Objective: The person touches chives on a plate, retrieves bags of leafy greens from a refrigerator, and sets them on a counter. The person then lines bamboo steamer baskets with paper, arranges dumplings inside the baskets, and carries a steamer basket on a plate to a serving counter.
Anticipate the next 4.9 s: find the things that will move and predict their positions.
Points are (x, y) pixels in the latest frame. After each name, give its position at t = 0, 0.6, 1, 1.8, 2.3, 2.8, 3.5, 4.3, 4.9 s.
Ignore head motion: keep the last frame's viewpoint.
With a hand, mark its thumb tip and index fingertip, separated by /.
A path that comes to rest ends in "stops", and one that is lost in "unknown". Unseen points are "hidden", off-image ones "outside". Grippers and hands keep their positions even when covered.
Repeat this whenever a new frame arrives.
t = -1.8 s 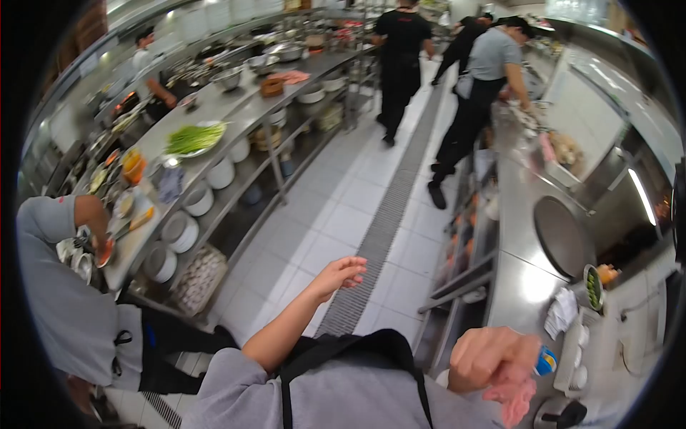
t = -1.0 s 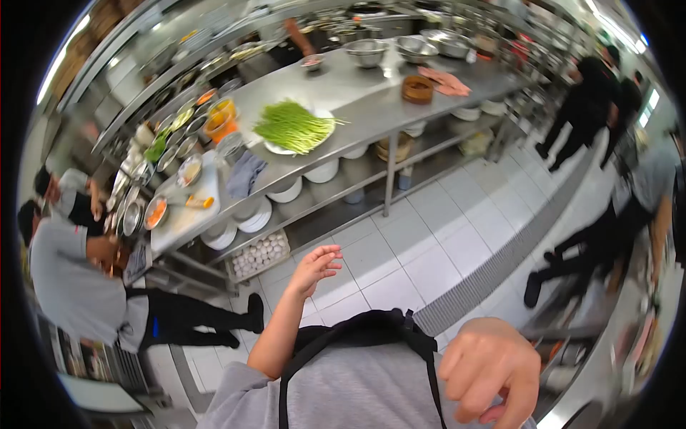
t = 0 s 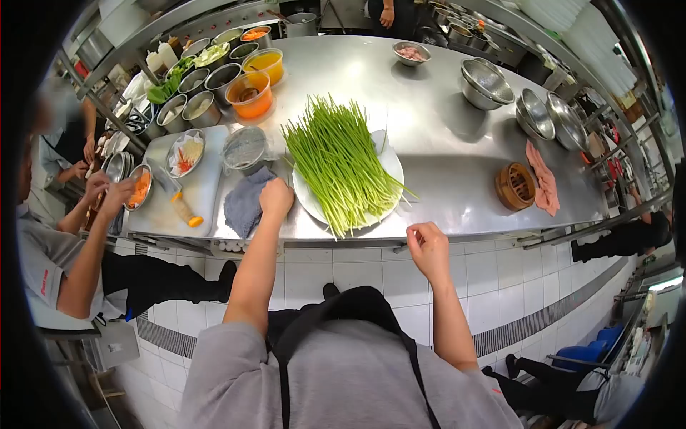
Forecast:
left hand: (289, 185)/(282, 186) (347, 163)/(338, 171) (343, 176)/(327, 175) (359, 166)/(349, 163) (335, 158)/(320, 156) (332, 168)/(317, 144) (356, 176)/(337, 143) (343, 180)/(322, 150) (323, 179)/(295, 155)
right hand: (410, 230)/(412, 230) (358, 161)/(362, 137) (371, 166)/(370, 139) (389, 151)/(384, 151) (366, 148)/(365, 142) (378, 158)/(375, 145) (374, 174)/(365, 153) (377, 171)/(370, 158) (350, 191)/(347, 183)

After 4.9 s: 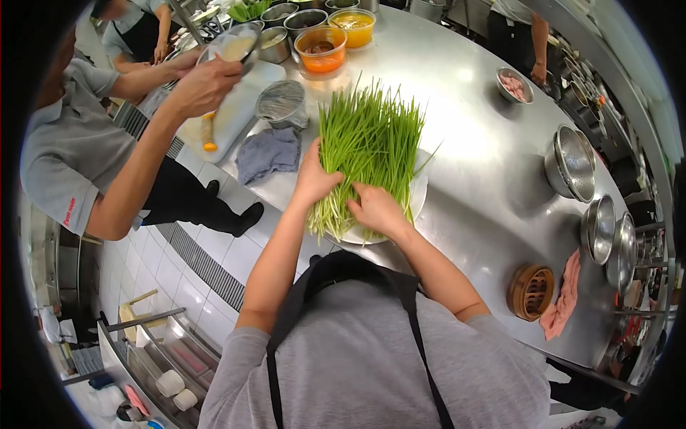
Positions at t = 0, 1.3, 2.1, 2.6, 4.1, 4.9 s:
left hand: (335, 171)/(319, 133) (334, 173)/(302, 132) (354, 182)/(346, 165) (356, 188)/(353, 148) (360, 195)/(354, 183) (348, 191)/(352, 176)
right hand: (350, 199)/(356, 189) (395, 184)/(394, 171) (374, 207)/(386, 209) (380, 196)/(374, 185) (388, 201)/(381, 197) (378, 197)/(379, 196)

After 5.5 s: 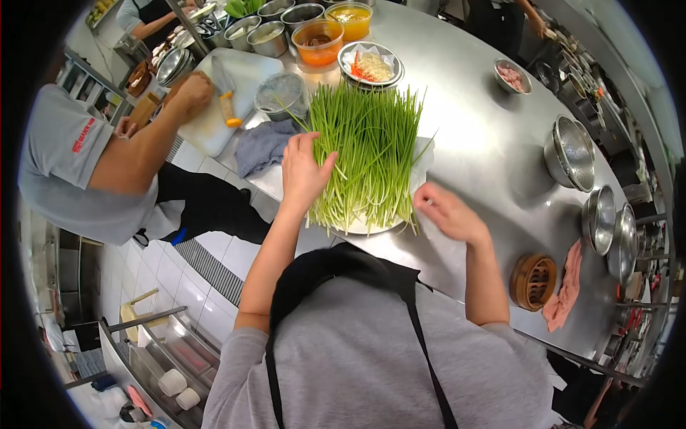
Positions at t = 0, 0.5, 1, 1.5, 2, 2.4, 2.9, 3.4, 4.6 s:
left hand: (334, 154)/(318, 132) (332, 174)/(316, 130) (312, 172)/(293, 136) (314, 159)/(298, 137) (314, 167)/(311, 157) (322, 163)/(308, 155) (318, 167)/(303, 146) (369, 165)/(342, 124) (358, 173)/(347, 120)
right hand: (418, 201)/(418, 201) (391, 187)/(389, 181) (375, 186)/(358, 177) (367, 162)/(361, 155) (354, 142)/(362, 153) (376, 173)/(385, 170) (362, 187)/(361, 174) (387, 175)/(388, 165) (403, 174)/(410, 163)

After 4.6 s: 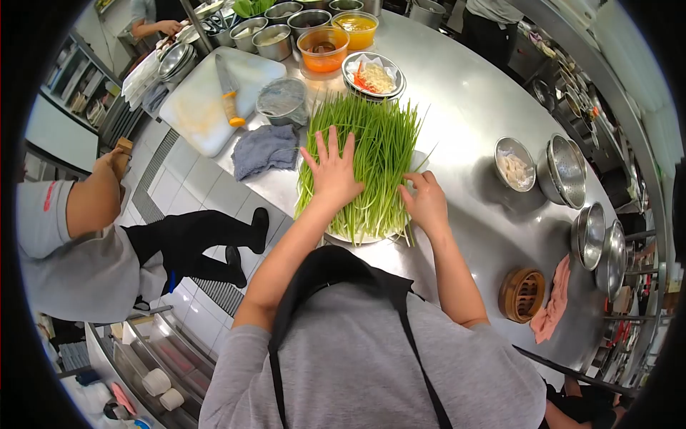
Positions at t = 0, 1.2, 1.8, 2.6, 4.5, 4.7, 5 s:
left hand: (356, 183)/(349, 130) (354, 186)/(355, 171) (336, 180)/(334, 163) (307, 178)/(312, 170) (279, 157)/(282, 161) (250, 181)/(251, 181) (244, 214)/(250, 200)
right hand: (401, 186)/(407, 176) (382, 195)/(392, 196) (393, 183)/(400, 184) (417, 203)/(418, 206) (416, 219)/(416, 223) stops

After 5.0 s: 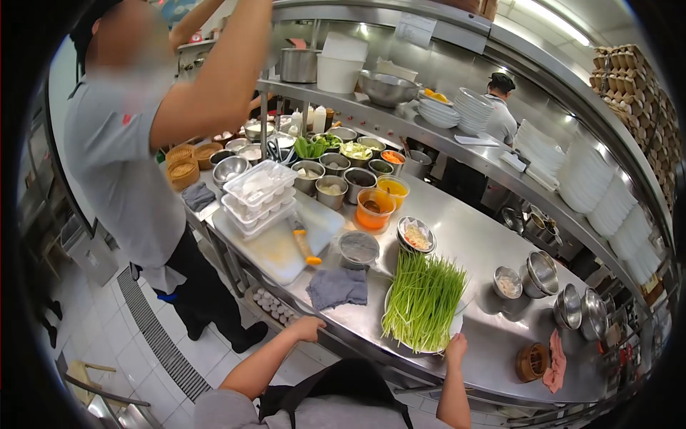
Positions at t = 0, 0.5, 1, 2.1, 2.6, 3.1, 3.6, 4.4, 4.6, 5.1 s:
left hand: (318, 338)/(322, 327) (386, 308)/(386, 311) (395, 297)/(398, 300) (427, 308)/(426, 305) (511, 402)/(507, 403) unknown
right hand: (457, 330)/(456, 333) (457, 333)/(453, 335) (460, 322)/(457, 324) (456, 375)/(451, 378) outside unknown

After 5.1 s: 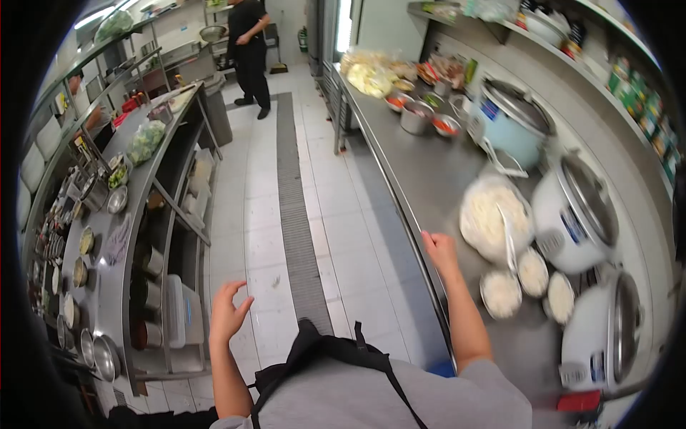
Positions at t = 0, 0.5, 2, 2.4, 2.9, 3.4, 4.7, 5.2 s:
glass refrigerator door: (341, 43) (341, 43) (330, 10) (303, 10) (304, 4) outside stops
left hand: (252, 296)/(245, 280) (299, 99)/(301, 91) (321, 4)/(323, 8) (276, 13)/(280, 13) (280, 6)/(279, 3) outside outside outside
right hand: (423, 233)/(426, 239) (370, 150)/(372, 148) (373, 35)/(374, 34) (353, 7)/(352, 5) outside outside outside outside

